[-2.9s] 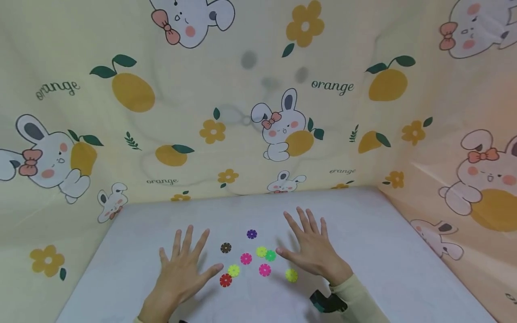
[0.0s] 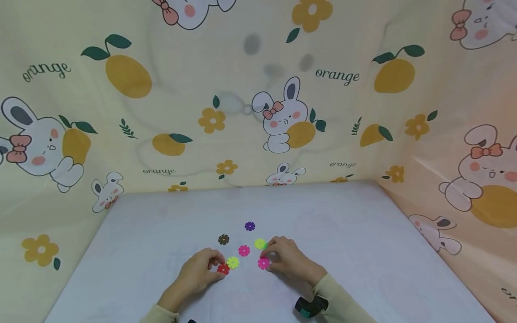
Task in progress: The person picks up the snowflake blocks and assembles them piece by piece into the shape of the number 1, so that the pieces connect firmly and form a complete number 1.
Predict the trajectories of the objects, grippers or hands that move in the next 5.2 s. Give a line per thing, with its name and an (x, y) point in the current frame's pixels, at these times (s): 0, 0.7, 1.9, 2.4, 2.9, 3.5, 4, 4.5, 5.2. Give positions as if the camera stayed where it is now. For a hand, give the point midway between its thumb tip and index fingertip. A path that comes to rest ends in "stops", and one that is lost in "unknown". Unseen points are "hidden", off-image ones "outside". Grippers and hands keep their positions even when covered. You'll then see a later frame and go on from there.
red snowflake block: (223, 268) (215, 262) (230, 232) (234, 238) (237, 241) stops
pink snowflake block: (263, 263) (265, 260) (259, 225) (256, 229) (251, 234) (248, 239) (246, 241) (244, 241) (248, 237)
left hand: (229, 270) (223, 263) (237, 229) (241, 233) (242, 235) stops
right hand: (268, 264) (269, 259) (263, 226) (258, 232) (254, 237) (251, 242) (249, 243) (249, 243) (254, 236)

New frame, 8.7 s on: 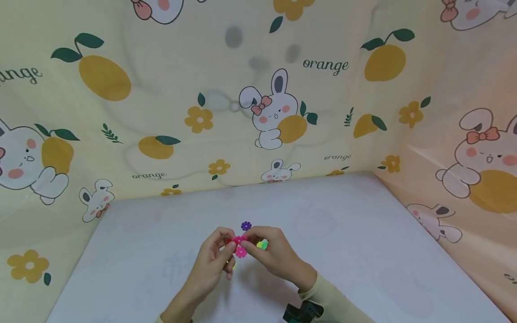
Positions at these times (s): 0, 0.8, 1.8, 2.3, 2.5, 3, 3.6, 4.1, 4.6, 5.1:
red snowflake block: (234, 244) (225, 241) (224, 241) (223, 241) (224, 241) (224, 242) (225, 241) (227, 244) stops
green snowflake block: (265, 245) (265, 245) (265, 245) (265, 245) (265, 245) (268, 246) (269, 233) (258, 231) (251, 238) (251, 241)
right hand: (245, 241) (273, 218) (271, 224) (269, 235) (268, 243) (270, 247) (273, 232) (262, 232) (257, 235) (255, 237)

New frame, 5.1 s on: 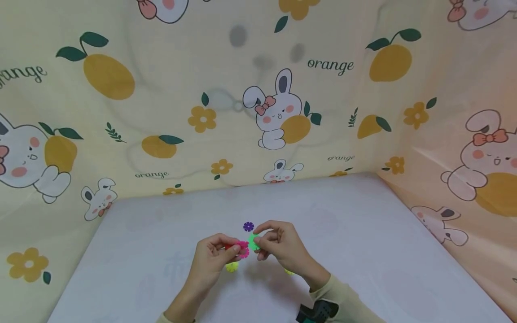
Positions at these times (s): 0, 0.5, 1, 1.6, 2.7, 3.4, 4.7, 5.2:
pink snowflake block: (242, 245) (242, 247) (242, 247) (242, 249) (233, 241) (232, 240) (233, 241) (240, 246)
green snowflake block: (254, 242) (252, 245) (253, 245) (252, 247) (240, 235) (239, 235) (241, 234) (248, 243)
yellow snowflake block: (289, 271) (289, 271) (289, 271) (289, 271) (289, 271) (289, 271) (277, 233) (275, 229)
right hand: (258, 238) (257, 242) (256, 239) (255, 237) (279, 229) (291, 263) (281, 233) (278, 231)

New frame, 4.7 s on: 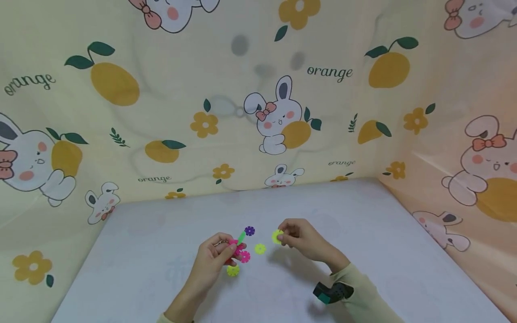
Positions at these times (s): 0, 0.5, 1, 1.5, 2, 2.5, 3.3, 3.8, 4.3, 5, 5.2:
red snowflake block: (237, 252) (235, 255) (233, 257) (231, 260) (230, 260) (230, 261) (230, 261) (230, 262) (230, 262) (227, 259) (227, 258)
pink snowflake block: (233, 244) (240, 250) (241, 252) (242, 254) (241, 254) (241, 255) (240, 257) (241, 258) (240, 256) (237, 254) (237, 253)
green snowflake block: (242, 238) (249, 246) (252, 249) (254, 251) (253, 252) (253, 253) (252, 254) (252, 255) (251, 254) (249, 251) (247, 249)
yellow snowflake block: (278, 237) (275, 232) (267, 238) (264, 243) (261, 245) (261, 246) (260, 246) (259, 247) (259, 247) stops
left hand: (242, 243) (251, 247) (254, 251) (256, 252) (256, 252) (256, 253) (257, 254) (257, 256) (256, 254) (254, 251) (252, 249)
right hand: (282, 237) (278, 234) (270, 241) (266, 245) (264, 249) (263, 249) (262, 250) (262, 251) (261, 250) (264, 243) (269, 238)

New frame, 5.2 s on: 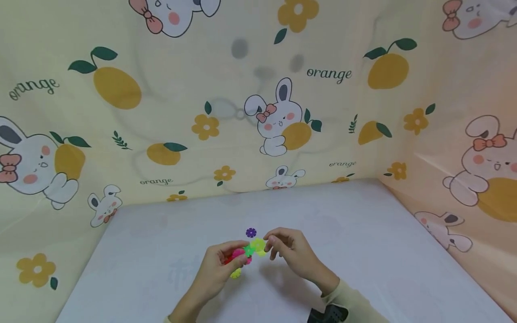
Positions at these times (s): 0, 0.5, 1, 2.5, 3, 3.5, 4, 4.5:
pink snowflake block: (238, 254) (233, 249) (229, 245) (226, 248) (229, 250) (230, 248) (228, 251) (226, 253)
green snowflake block: (249, 250) (244, 245) (240, 241) (236, 243) (242, 246) (241, 246) (239, 246) (236, 248)
yellow snowflake block: (258, 245) (252, 238) (247, 235) (243, 238) (248, 242) (247, 242) stops
pink snowflake block: (247, 260) (247, 260) (244, 258) (258, 238) (263, 231) (259, 233) (258, 235) (254, 237)
left hand: (254, 250) (249, 244) (244, 240) (244, 243) (248, 245) stops
right hand: (270, 239) (268, 241) (246, 255) (259, 240) (263, 233) (261, 235) stops

